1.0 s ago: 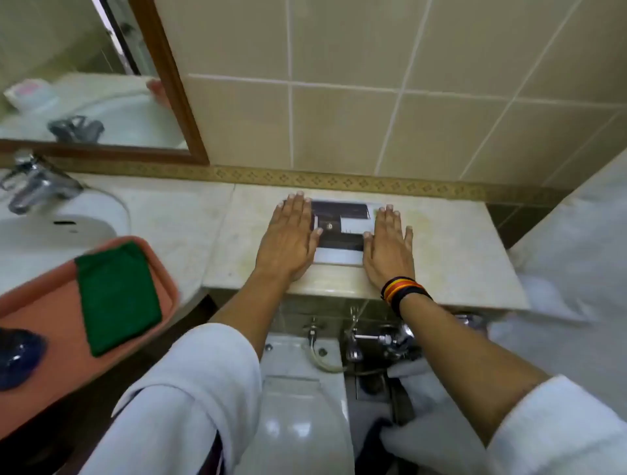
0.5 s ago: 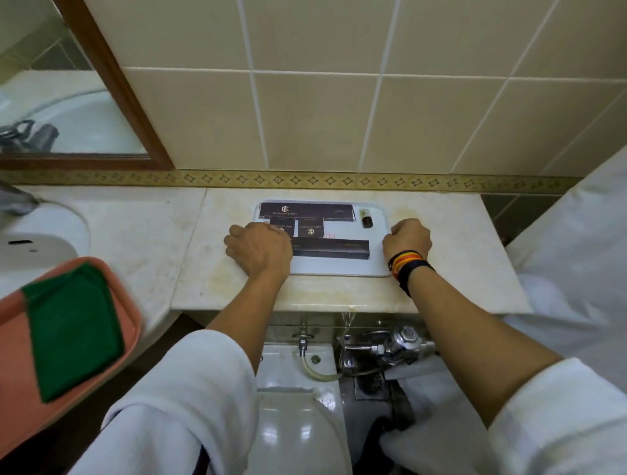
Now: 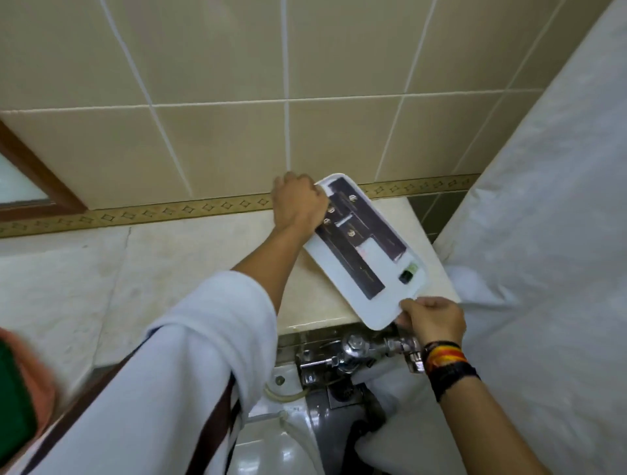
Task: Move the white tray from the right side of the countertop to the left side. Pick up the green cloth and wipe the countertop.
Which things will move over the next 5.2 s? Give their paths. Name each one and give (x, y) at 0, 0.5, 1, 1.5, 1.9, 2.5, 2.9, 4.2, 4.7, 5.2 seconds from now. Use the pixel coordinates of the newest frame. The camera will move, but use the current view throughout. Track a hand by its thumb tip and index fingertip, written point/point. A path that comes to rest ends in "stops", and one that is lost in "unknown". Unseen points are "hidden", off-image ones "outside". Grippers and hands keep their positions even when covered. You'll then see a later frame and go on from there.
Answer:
white tray with toiletries: (362, 250) (412, 255) (412, 250) stops
green cloth: (12, 402) (12, 402) (12, 402) (12, 402) (12, 402) outside (25, 311) (346, 285) (342, 248) (261, 238)
left hand: (311, 185)/(305, 188) (378, 199)/(376, 198) (334, 201)/(329, 169) (134, 229)/(107, 180) outside outside outside (255, 275)/(248, 250) (255, 273)/(249, 247) (249, 277)/(240, 247)
right hand: (402, 306)/(408, 306) (429, 305)/(439, 312) (378, 235)/(409, 206) (219, 223)/(241, 175) outside outside/(8, 393) (54, 320)/(62, 303) (325, 284)/(331, 256) (320, 242)/(338, 222) (240, 229)/(248, 213)

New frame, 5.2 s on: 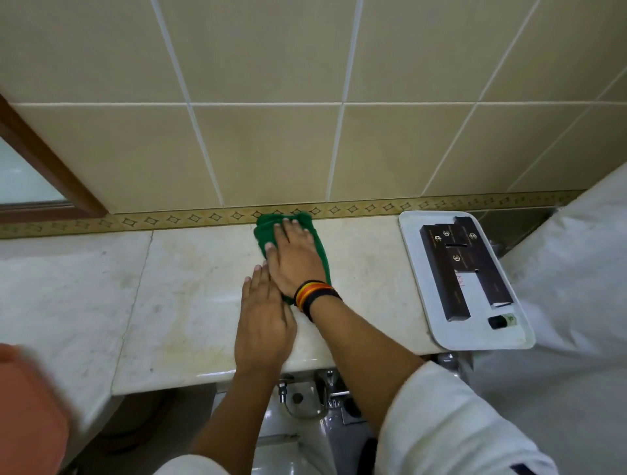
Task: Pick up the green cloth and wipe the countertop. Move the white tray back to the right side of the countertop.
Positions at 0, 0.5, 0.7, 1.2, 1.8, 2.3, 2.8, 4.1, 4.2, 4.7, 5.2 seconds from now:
white tray with toiletries: (465, 277) (465, 277) (465, 277) (465, 277) (465, 277) (465, 277) (465, 277) (459, 286) (454, 289) (335, 271) (294, 273)
green cloth: (292, 253) (289, 250) (278, 255) (143, 315) (296, 275) (272, 319) (281, 316) (103, 299) stops
left hand: (281, 299)/(271, 264) (315, 238)/(298, 217) (286, 245)/(268, 223) (150, 309)/(118, 294) (307, 270)/(290, 244) (280, 306)/(263, 277) (268, 293)/(250, 272) (366, 233)/(358, 231) (375, 237)/(364, 241) (245, 249)/(237, 264) (168, 278)/(172, 278)
right hand: (271, 243)/(279, 224) (327, 243)/(331, 231) (327, 243)/(331, 231) (323, 244)/(329, 233) (327, 243)/(326, 235) (323, 282)/(327, 265) (282, 350)/(299, 359) (495, 357)/(505, 359) (495, 357)/(503, 356) (411, 293)/(411, 291) (363, 264)/(377, 257)

